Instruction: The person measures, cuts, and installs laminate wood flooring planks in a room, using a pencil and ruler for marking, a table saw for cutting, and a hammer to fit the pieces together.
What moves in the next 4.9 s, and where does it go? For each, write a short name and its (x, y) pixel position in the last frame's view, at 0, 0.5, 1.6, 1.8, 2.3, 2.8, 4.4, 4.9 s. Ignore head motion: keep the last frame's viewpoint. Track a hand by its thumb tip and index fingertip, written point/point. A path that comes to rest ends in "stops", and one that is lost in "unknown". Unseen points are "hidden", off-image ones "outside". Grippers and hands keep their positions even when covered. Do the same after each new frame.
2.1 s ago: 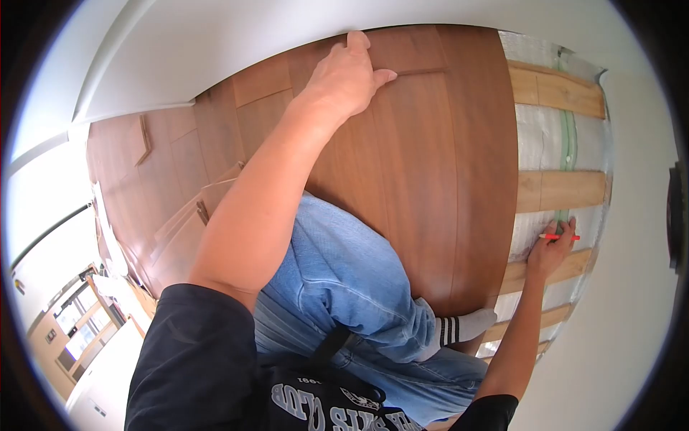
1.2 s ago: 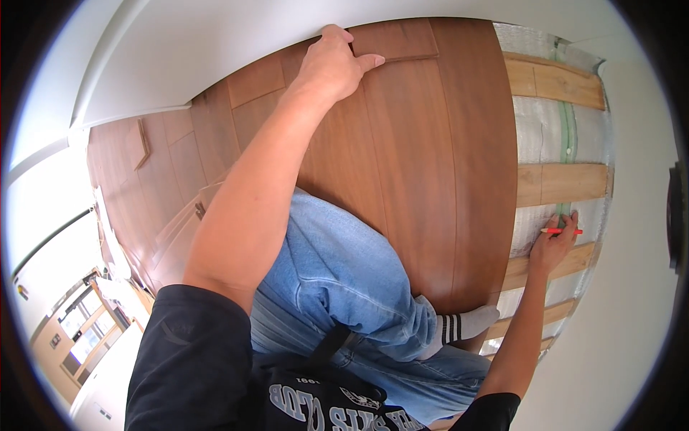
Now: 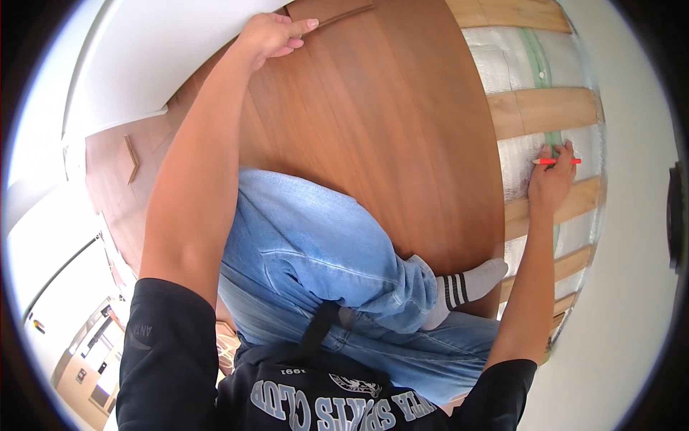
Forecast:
red carpenter pencil: (557, 162) (559, 161) (561, 166) (567, 169) (568, 168) (562, 169) (371, 18) (366, 10)
left hand: (320, 24)/(292, 29) (317, 17)/(299, 24) (321, 23)/(307, 35) (324, 12)/(311, 37) (322, 15)/(308, 39) (318, 17)/(304, 39) unknown
right hand: (547, 147)/(558, 147) (550, 146)/(561, 147) (552, 150)/(562, 150) (558, 154)/(568, 152) (557, 152)/(568, 150) (553, 154)/(564, 152) (333, 27)/outside (325, 21)/outside

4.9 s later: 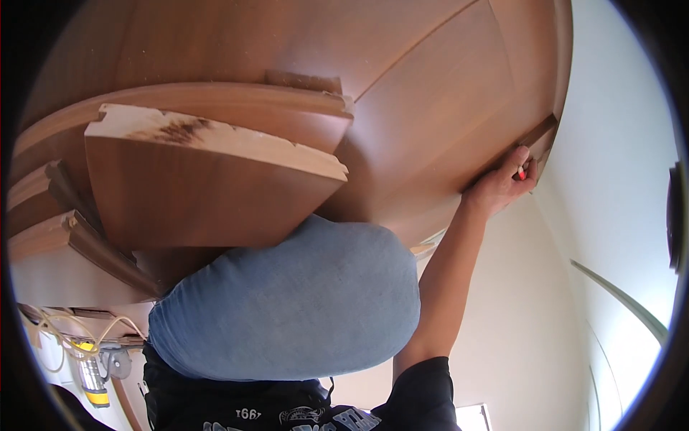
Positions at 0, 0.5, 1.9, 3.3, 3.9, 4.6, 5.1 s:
red carpenter pencil: (522, 173) (518, 173) (384, 243) (396, 237) (408, 245) (388, 247) (388, 247)
small brown flooring offcut: (536, 144) (537, 155) (426, 245) (426, 245) (430, 206) (433, 180) (435, 159)
long brown laminate plank: (450, 211) (450, 211) (440, 206) (420, 181) (441, 214) (435, 210) (416, 204)
right hand: (524, 148)/(531, 163) (507, 137)/(530, 162) (385, 232)/(389, 231) (398, 231)/(395, 228) (409, 238)/(412, 236) (387, 242)/(383, 237) (384, 233)/(376, 230)

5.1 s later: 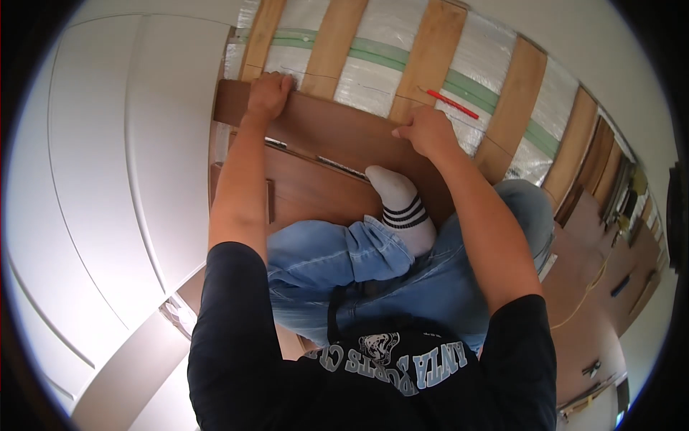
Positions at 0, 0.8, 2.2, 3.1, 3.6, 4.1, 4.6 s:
long brown laminate plank: (332, 129) (327, 133) (302, 127) (286, 121) (292, 117) (306, 119) (336, 117)
left hand: (291, 77)/(285, 83) (285, 80)/(282, 86) (262, 132)/(243, 129) (258, 132)/(242, 127) (256, 132)/(243, 127) (254, 135)/(243, 130) (255, 128)/(240, 125)
right hand: (397, 134)/(416, 131) (396, 135)/(415, 135) (339, 104)/(341, 83) (304, 136)/(286, 114) (303, 140)/(286, 103) (311, 141)/(289, 107) (395, 135)/(396, 94)

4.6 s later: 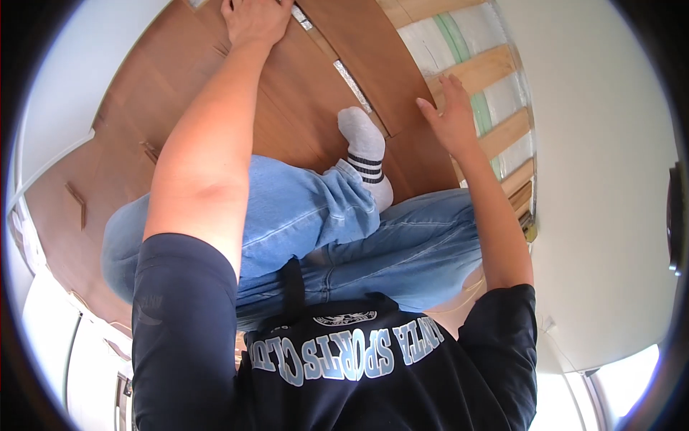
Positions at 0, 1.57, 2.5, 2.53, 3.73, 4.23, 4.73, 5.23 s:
long brown laminate plank: (368, 45) (363, 39) (363, 35) (362, 34) (360, 26) (360, 24) (359, 28) (362, 18)
left hand: outside outside outside outside (285, 5)/outside (285, 4)/outside (281, 3)/outside outside
right hand: (416, 101)/(440, 74) (378, 79)/(404, 39) (392, 132)/(427, 92) (392, 132)/(426, 92) (398, 132)/(438, 98) (396, 131)/(436, 96) (398, 129)/(435, 95) (397, 126)/(440, 91)

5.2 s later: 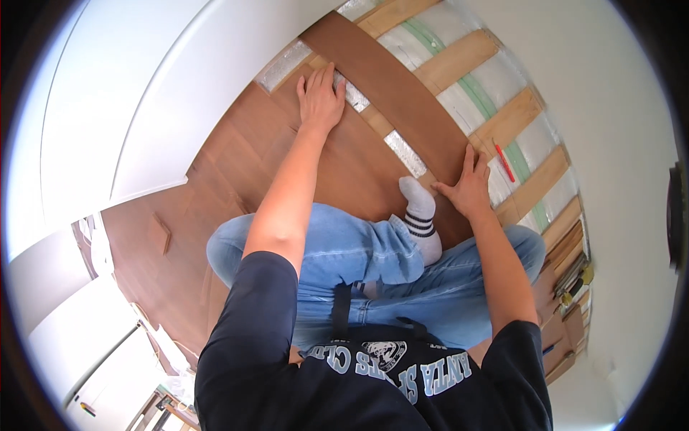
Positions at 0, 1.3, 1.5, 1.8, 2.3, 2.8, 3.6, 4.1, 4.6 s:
red carpenter pencil: (504, 161) (504, 161) (504, 161) (504, 161) (509, 147) (508, 132) (443, 74) (452, 69) (499, 75)
long brown laminate plank: (396, 92) (402, 92) (400, 91) (405, 84) (411, 88) (414, 90) (406, 74) (418, 62) (438, 63)
left hand: (342, 81)/(332, 63) (335, 78)/(335, 55) (333, 78)/(335, 56) (335, 78)/(339, 58) (332, 78)/(337, 59) (332, 79)/(337, 62) (337, 80)/(343, 68) (339, 80)/(344, 69) (346, 80)/(349, 69)
right hand: (440, 183)/(471, 145) (441, 178)/(471, 140) (440, 177)/(469, 141) (447, 171)/(474, 137) (448, 166)/(481, 131) (463, 158)/(485, 129) (420, 118)/(434, 85) (428, 112)/(444, 78) (479, 118)/(491, 83)

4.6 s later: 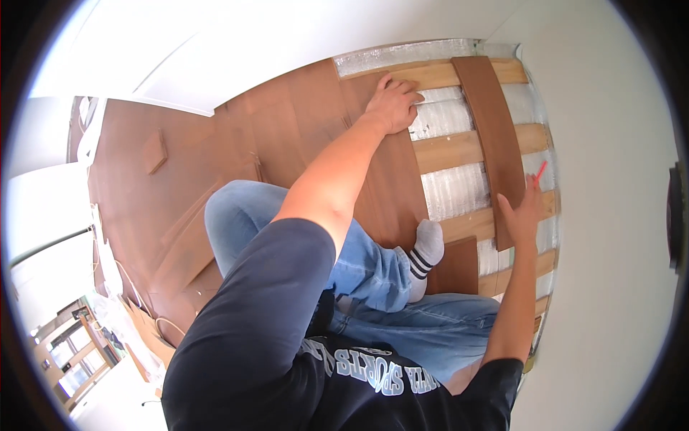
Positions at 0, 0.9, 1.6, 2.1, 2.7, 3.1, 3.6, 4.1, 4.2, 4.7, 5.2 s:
red carpenter pencil: (539, 175) (491, 334) (484, 330) (492, 330) (361, 411) hidden (38, 189) hidden hidden hidden (51, 339)
small brown flooring offcut: (328, 135) (474, 167) (528, 206) (549, 244) (590, 406) hidden hidden (107, 429) (95, 410) (72, 380) (59, 359)
long brown laminate plank: (497, 138) (503, 165) (498, 170) (516, 211) (594, 316) outside outside (123, 415) (110, 396) (85, 373) (73, 353)
left hand: (415, 108)/(422, 100) (425, 160)/(442, 118) (486, 173)/(509, 169) (518, 206)/(526, 202) (600, 339)/(602, 321) unknown
right hand: (505, 199)/(530, 177) (475, 327)/(486, 324) (465, 325)/(472, 321) (469, 321)/(478, 320) (366, 387)/(365, 381) unknown

